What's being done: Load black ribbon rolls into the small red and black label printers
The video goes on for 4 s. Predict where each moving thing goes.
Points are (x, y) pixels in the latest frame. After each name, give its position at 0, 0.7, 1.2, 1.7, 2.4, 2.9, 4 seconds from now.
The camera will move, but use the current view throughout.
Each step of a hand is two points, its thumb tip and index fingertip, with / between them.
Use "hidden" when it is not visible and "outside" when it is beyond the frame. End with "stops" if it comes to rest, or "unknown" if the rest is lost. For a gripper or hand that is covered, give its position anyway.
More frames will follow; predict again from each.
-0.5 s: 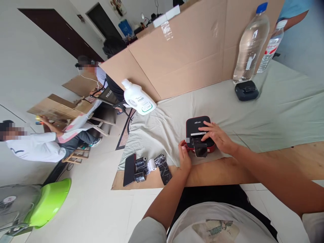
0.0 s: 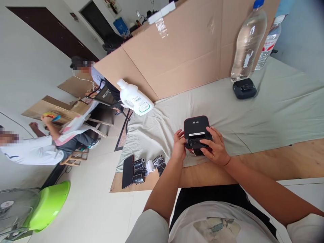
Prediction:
black ribbon roll: (198, 146) (198, 138) (199, 136) (189, 135) (144, 156) (143, 152) (143, 152)
black ribbon roll: (159, 163) (159, 163) (159, 163) (159, 163) (159, 163) (172, 163) (199, 137)
left hand: (186, 142)/(181, 131) (188, 133)/(187, 126) (201, 133)/(200, 130) (189, 135)/(186, 129) (149, 152)/(144, 146) (175, 164)/(177, 152) (191, 122)/(190, 110)
right hand: (202, 147)/(201, 142) (208, 150)/(205, 134) (209, 148)/(205, 134) (209, 147)/(205, 134) (208, 146)/(204, 136) (207, 146)/(204, 136) (202, 149)/(202, 138)

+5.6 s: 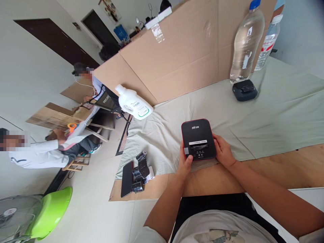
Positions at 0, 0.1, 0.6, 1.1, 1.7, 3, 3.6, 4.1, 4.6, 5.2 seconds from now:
red and black label printer: (198, 139) (192, 137) (151, 115) stops
small black label printer: (245, 90) (245, 90) (245, 90) (245, 90) (245, 90) (192, 135) (194, 136) (194, 137) (200, 143) (200, 143)
black ribbon roll: (199, 146) (190, 145) (149, 111) (148, 113) (146, 115) stops
left hand: (191, 155)/(186, 140) (178, 147)/(177, 137) (143, 114)/(147, 114) unknown
right hand: (214, 140)/(208, 133) (208, 144)/(203, 135) (200, 151)/(196, 146) (200, 150)/(198, 150) (221, 113)/(222, 108) (193, 138)/(198, 127) (192, 140)/(200, 122) (195, 138)/(198, 123) (204, 125)/(210, 134) (201, 128)/(205, 135)

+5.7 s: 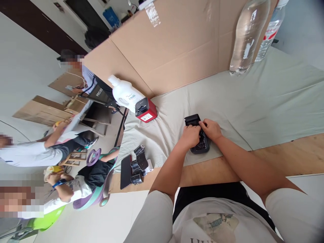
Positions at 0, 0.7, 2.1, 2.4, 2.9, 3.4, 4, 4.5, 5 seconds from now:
black ribbon roll: (140, 153) (140, 153) (197, 135) (198, 134) (197, 133) (198, 133) (198, 132) (193, 138) (193, 138)
black ribbon roll: (199, 138) (161, 159) stops
left hand: (198, 135)/(200, 132) (157, 159)/(160, 152) (197, 137)/(198, 131) (196, 137)/(197, 130) (193, 138)/(192, 128) (195, 136)/(198, 130) (197, 136)/(195, 132) (189, 132)/(187, 131) (189, 133)/(188, 130)
right hand: (199, 122)/(202, 127) (199, 121)/(203, 127) (200, 124)/(201, 125) (208, 116)/(204, 118) (204, 120)/(198, 123) (204, 121)/(203, 123) (203, 123)/(203, 124) (203, 119)/(200, 115) (199, 125)/(203, 126)

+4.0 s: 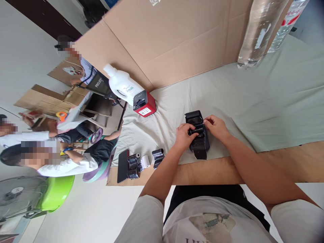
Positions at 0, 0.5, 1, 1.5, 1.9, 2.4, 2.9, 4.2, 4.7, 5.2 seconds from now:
red and black label printer: (144, 104) (144, 104) (144, 104) (144, 104) (144, 104) (144, 104) (144, 104) (144, 103) (164, 109) (194, 131)
small black label printer: (197, 134) (197, 134) (199, 137) (199, 139) (198, 139) (199, 125) hidden (251, 76) stops
black ribbon roll: (197, 132) (191, 140) (191, 140) (191, 151) (192, 152) (199, 135) hidden (258, 78) stops
black ribbon roll: (140, 102) (140, 102) (140, 102) (140, 102) (140, 102) (140, 102) (140, 102) hidden hidden (193, 140)
left hand: (196, 134)/(195, 130) (188, 130)/(186, 128) (188, 131)/(188, 127) (193, 138)/(191, 128) (193, 139)/(189, 127) (183, 129)/(184, 124) (192, 132)/(191, 130) (151, 102)/(138, 99) (165, 111)/(154, 104) (206, 148)/(192, 137)
right hand: (204, 121)/(204, 122) (205, 116)/(201, 112) (200, 123)/(203, 123) (198, 140)/(198, 126) (197, 140)/(196, 125) (199, 119)/(200, 120) unknown

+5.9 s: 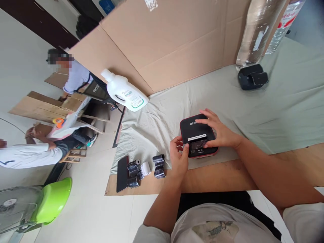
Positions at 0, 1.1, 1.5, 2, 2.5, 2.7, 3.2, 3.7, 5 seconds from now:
black ribbon roll: (198, 144) (194, 130) (194, 130) (194, 125) (194, 124) (174, 129) (148, 150) (155, 156) (155, 156)
black ribbon roll: (133, 167) (133, 167) (133, 167) (133, 167) (133, 167) (133, 167) (133, 167) (136, 173) (196, 143)
left hand: (188, 144)/(181, 138) (186, 147)/(182, 134) (192, 137)/(185, 128) (198, 136)/(190, 131) (199, 133)/(194, 127) (180, 135)/(176, 127) (146, 158)/(151, 154) (137, 165)/(142, 152) (203, 130)/(201, 126)
right hand: (203, 147)/(196, 123) (208, 127)/(201, 117) (211, 119)/(204, 113) (211, 118)/(205, 113) (211, 116)/(207, 114) (211, 116)/(207, 115) (209, 118)/(206, 116) (209, 117)/(206, 116) (208, 117)/(205, 118)

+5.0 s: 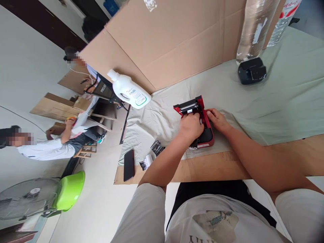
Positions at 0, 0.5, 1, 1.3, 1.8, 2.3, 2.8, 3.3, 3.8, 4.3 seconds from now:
red and black label printer: (197, 125) (197, 125) (195, 124) (196, 125) (197, 129) (197, 129) (197, 129) (199, 131) (156, 105) (148, 105)
black ribbon roll: (194, 136) (196, 133) (197, 132) (197, 134) (199, 138) (198, 138) (198, 138) (198, 143) (155, 107) (144, 106)
left hand: (201, 123)/(200, 120) (200, 118)/(199, 127) (202, 140)/(201, 130) (202, 142)/(197, 129) (205, 143)/(191, 125) (208, 146)/(191, 125) (191, 140)/(186, 128) (185, 136)/(185, 126) (147, 105)/(150, 104) (140, 108)/(139, 107)
right hand: (206, 111)/(204, 113) (206, 111)/(203, 112) (217, 107)/(204, 102) (218, 106)/(203, 103) (214, 109)/(206, 114) (209, 117)/(204, 125) (210, 116)/(204, 124) (211, 112)/(206, 117) (196, 128)/(195, 126) (196, 129)/(195, 128)

